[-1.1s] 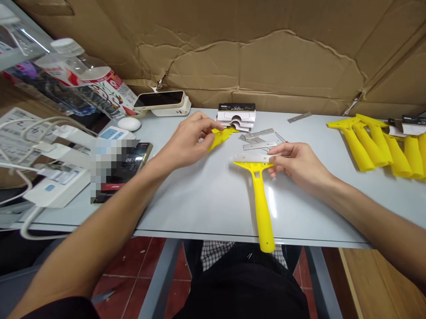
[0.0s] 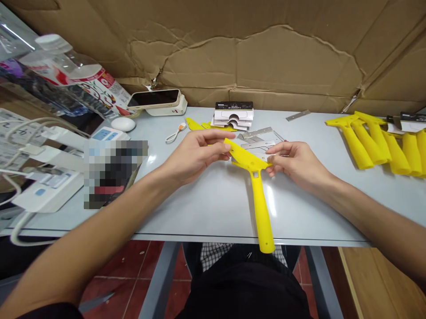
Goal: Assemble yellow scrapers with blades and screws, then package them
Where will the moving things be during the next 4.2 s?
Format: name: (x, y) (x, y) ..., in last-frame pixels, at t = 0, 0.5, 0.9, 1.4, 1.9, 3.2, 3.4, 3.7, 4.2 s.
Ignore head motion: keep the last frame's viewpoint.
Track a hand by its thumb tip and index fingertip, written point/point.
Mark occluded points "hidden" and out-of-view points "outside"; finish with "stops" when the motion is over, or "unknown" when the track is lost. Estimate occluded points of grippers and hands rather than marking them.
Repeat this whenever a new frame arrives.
yellow scraper handle: (262, 204) (260, 201) (261, 202) (261, 201) (255, 205) (260, 201) (260, 201) (259, 199) (255, 196)
metal scraper blade: (262, 158) (259, 154) (255, 152) (253, 151) (250, 155) (253, 152) stops
yellow plastic cover plate: (245, 156) (251, 157) (254, 160) (254, 159) (251, 163) (253, 160) stops
left hand: (231, 146)/(235, 138) (238, 149)/(237, 152) (242, 153)/(239, 155) (243, 161)/(238, 158) (242, 163)/(236, 152) (241, 156)/(239, 162) (241, 157)/(240, 163) (238, 156)/(238, 161) (237, 154)/(236, 159)
right hand: (264, 161)/(267, 155) (265, 159)/(267, 153) (267, 159)/(267, 153) (265, 156)/(264, 153) (260, 159)/(265, 159) (263, 157)/(267, 153) (261, 158)/(267, 153) (276, 141)/(279, 146) (291, 145)/(289, 143)

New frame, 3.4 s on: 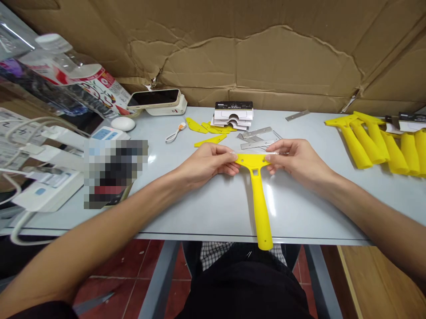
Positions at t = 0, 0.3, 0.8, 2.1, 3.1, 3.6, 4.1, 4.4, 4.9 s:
yellow scraper handle: (260, 200) (258, 198) (255, 195) stops
right hand: (260, 158)/(266, 153) (276, 140)/(278, 146) (290, 144)/(288, 142) unknown

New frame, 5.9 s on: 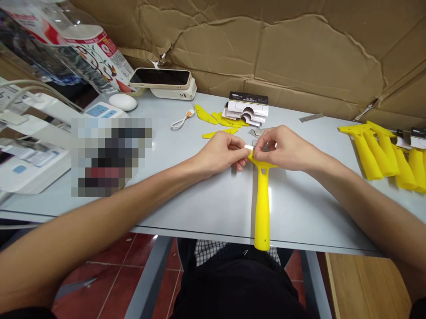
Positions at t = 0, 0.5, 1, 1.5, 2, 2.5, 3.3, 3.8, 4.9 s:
yellow scraper handle: (263, 200) (263, 198) (257, 191) (248, 183) (247, 187) (266, 211) (266, 211) (265, 210) (265, 205)
metal scraper blade: (250, 148) (250, 146) (260, 142) (253, 135) (253, 141) (256, 155) (254, 156) (255, 155) (266, 153)
yellow plastic cover plate: (260, 161) (261, 159) (260, 150) (252, 144) (252, 149) (268, 169) (265, 169) (265, 167) (268, 163)
small silver screw: (254, 154) (255, 152) (255, 167) (256, 182) (256, 186) (261, 161) (257, 162) stops
left hand: (248, 154)/(249, 159) (249, 152)/(249, 159) (244, 146)/(244, 150) (239, 140)/(235, 142) (241, 145)/(236, 148) (256, 162)/(254, 168) (259, 164)/(254, 168) (257, 162)/(253, 168) (253, 156)/(253, 161)
right hand: (257, 156)/(256, 159) (259, 151)/(258, 153) (286, 134)/(282, 136) (261, 183)/(254, 186) (263, 184)/(258, 190) (266, 159)/(263, 162) (258, 161)/(254, 165) (276, 164)/(257, 166) (279, 152)/(272, 151)

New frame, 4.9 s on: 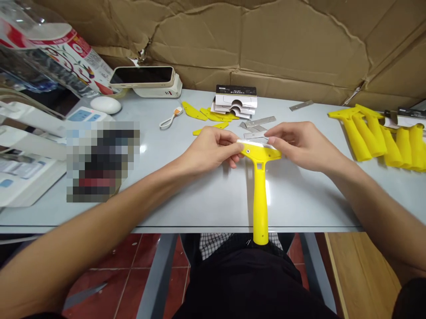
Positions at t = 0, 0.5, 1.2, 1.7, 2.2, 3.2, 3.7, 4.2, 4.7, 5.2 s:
yellow scraper handle: (260, 194) (256, 188) (242, 177) (233, 173) (230, 172) (230, 171) (243, 174) (249, 186) (250, 188) (254, 194)
metal scraper blade: (257, 144) (258, 139) (264, 135) (263, 136) (260, 135) (258, 136) (264, 127) (260, 134) (260, 140) (262, 144)
yellow plastic cover plate: (260, 153) (259, 148) (262, 143) (259, 144) (256, 143) (255, 144) (264, 136) (258, 143) (256, 146) (263, 153)
small silver screw: (248, 152) (247, 145) hidden hidden hidden hidden (255, 131) (250, 140) hidden hidden
left hand: (244, 148)/(244, 153) (246, 142)/(243, 141) (255, 166)/(255, 141) (247, 162)/(253, 144) (246, 161)/(249, 145) (245, 158)/(246, 141) (254, 148)/(240, 127) (263, 148)/(255, 149) (259, 144)/(254, 145) (266, 150)/(260, 152)
right hand: (269, 141)/(263, 141) (263, 152)/(263, 149) (260, 150)/(269, 149) (257, 154)/(267, 150) (259, 151)/(259, 139) (257, 150)/(258, 141) (269, 147)/(267, 133) (266, 154)/(263, 143) (266, 144)/(267, 145) (270, 151)/(270, 149)

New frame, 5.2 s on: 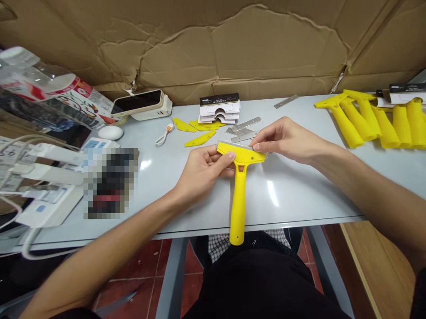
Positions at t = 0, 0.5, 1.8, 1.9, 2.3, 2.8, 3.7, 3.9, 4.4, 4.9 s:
yellow scraper handle: (239, 195) (237, 196) (240, 192) (240, 192) (232, 179) (230, 178) (240, 199) stops
metal scraper blade: (240, 146) (242, 148) (237, 145) (237, 145) (228, 137) (227, 135) (247, 149) (246, 149) (242, 153) (238, 153)
yellow plastic cover plate: (242, 155) (241, 156) (242, 153) (242, 153) (255, 154) (256, 171) stops
small silver screw: hidden hidden hidden hidden (243, 151) (248, 173) hidden hidden hidden hidden
left hand: (243, 152)/(243, 154) (243, 153)/(242, 154) (242, 151)/(240, 154) (243, 151)/(240, 154) (230, 139)/(228, 144) (226, 137)/(226, 143) (244, 159)/(245, 158) (244, 159)/(245, 157) (243, 158)/(243, 157) (235, 151)/(238, 158)
right hand: (248, 152)/(250, 150) (250, 155)/(250, 157) (249, 159)/(247, 154) (250, 158)/(248, 157) (264, 156)/(261, 157) (266, 170)/(260, 169) (247, 150)/(249, 147) (248, 149)/(249, 147) (244, 160)/(248, 156) (246, 160)/(248, 156)

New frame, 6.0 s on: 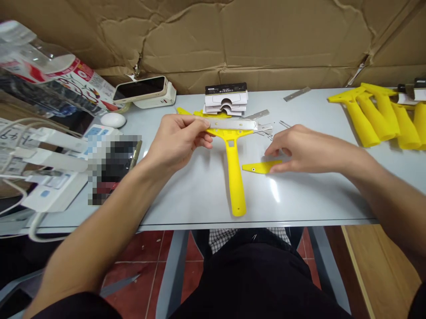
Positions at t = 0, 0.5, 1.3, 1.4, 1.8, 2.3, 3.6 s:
yellow scraper handle: (234, 170) (236, 172) (253, 187) (258, 189) (263, 201) stops
metal scraper blade: (230, 124) (233, 128) (248, 141) (249, 143) (252, 159) hidden (248, 151)
yellow plastic cover plate: (263, 167) (266, 166) (276, 154) (274, 151) (260, 153) (258, 156) (255, 159)
small silver screw: (254, 169) (259, 169) (268, 157) (264, 154) (249, 153) (247, 154) (244, 159)
left hand: (210, 124)/(213, 130) (213, 128)/(216, 132) (230, 139)/(233, 146) (234, 142)/(237, 150) (242, 154)/(246, 160) (246, 155)/(248, 161) (249, 157)/(246, 162)
right hand: (272, 167)/(268, 160) (277, 169)/(266, 164) (288, 162)/(278, 150) (284, 160)/(275, 148) (264, 161)/(264, 151) (261, 164)/(262, 152) (257, 167)/(259, 157)

